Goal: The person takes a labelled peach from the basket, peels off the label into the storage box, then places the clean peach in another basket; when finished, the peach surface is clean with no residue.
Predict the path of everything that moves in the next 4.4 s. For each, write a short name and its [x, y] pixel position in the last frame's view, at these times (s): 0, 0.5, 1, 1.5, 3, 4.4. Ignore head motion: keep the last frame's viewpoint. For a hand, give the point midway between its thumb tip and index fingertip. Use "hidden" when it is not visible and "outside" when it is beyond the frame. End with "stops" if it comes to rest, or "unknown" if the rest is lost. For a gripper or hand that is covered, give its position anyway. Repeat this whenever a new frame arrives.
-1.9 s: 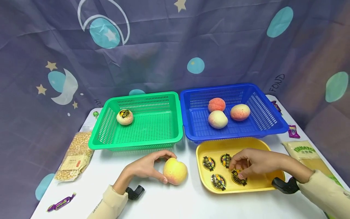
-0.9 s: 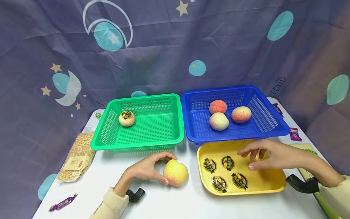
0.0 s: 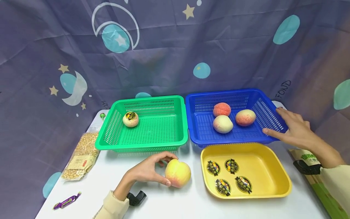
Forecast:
yellow peach with red blush: [178, 173] [177, 173] [179, 172] [182, 163] [216, 107] [210, 109]
left hand: [179, 172] [178, 173] [180, 171] [182, 162] [220, 106] [213, 108]
right hand: [277, 119] [289, 130] [288, 133] [287, 131] stops

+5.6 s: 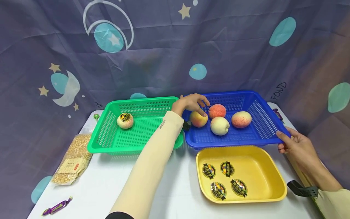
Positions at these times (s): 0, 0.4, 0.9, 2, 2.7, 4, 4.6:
left hand: [211, 111] [211, 107] [194, 113] [98, 135] [100, 143] stops
right hand: [282, 130] [282, 130] [281, 130] [287, 121] [221, 120] [145, 113] [137, 113]

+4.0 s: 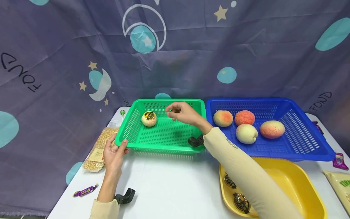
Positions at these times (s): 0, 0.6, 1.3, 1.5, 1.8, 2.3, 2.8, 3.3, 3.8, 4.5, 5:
cream peach with pink speckles: [149, 119] [149, 119] [149, 119] [149, 119] [148, 120] [151, 123] [164, 124] [167, 125] [165, 121] [178, 129] [191, 145]
round black and yellow label: [150, 115] [150, 115] [150, 115] [150, 115] [149, 116] [151, 119] [162, 121] [167, 122] [166, 117] [179, 126] [192, 142]
right hand: [170, 114] [162, 113] [153, 114] [151, 116] [148, 118] [152, 123] [164, 124] [168, 125] [167, 121] [178, 129] [191, 145]

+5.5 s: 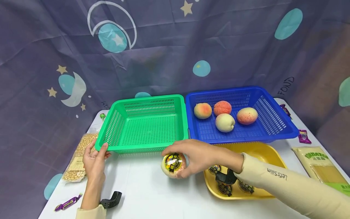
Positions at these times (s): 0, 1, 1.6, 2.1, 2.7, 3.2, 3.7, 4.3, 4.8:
cream peach with pink speckles: [173, 165] [179, 168] [178, 168] [175, 165] [177, 168] [180, 169] stops
round black and yellow label: [174, 163] [179, 167] [177, 168] [174, 165] [177, 168] [181, 169] [187, 163] [217, 161] [251, 162]
left hand: [105, 141] [120, 149] [173, 163] [183, 168] [183, 170] stops
right hand: [174, 167] [179, 168] [180, 169] [180, 166] [182, 163] [187, 164] [192, 158] [226, 156] [259, 157]

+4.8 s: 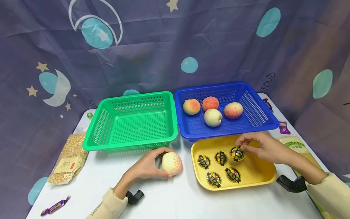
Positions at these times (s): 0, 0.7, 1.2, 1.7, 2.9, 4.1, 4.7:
cream peach with pink speckles: [172, 164] [172, 164] [171, 164] [171, 163] [180, 124] [206, 111] [206, 114]
round black and yellow label: [237, 153] [241, 156] [239, 159] stops
left hand: [177, 165] [177, 165] [177, 165] [177, 164] [186, 125] [211, 110] [210, 114]
right hand: [245, 149] [248, 153] [244, 156] [251, 138] [275, 118] stops

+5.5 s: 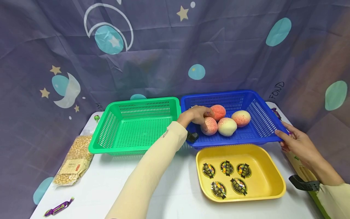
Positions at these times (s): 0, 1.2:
cream peach with pink speckles: [209, 126] [202, 135]

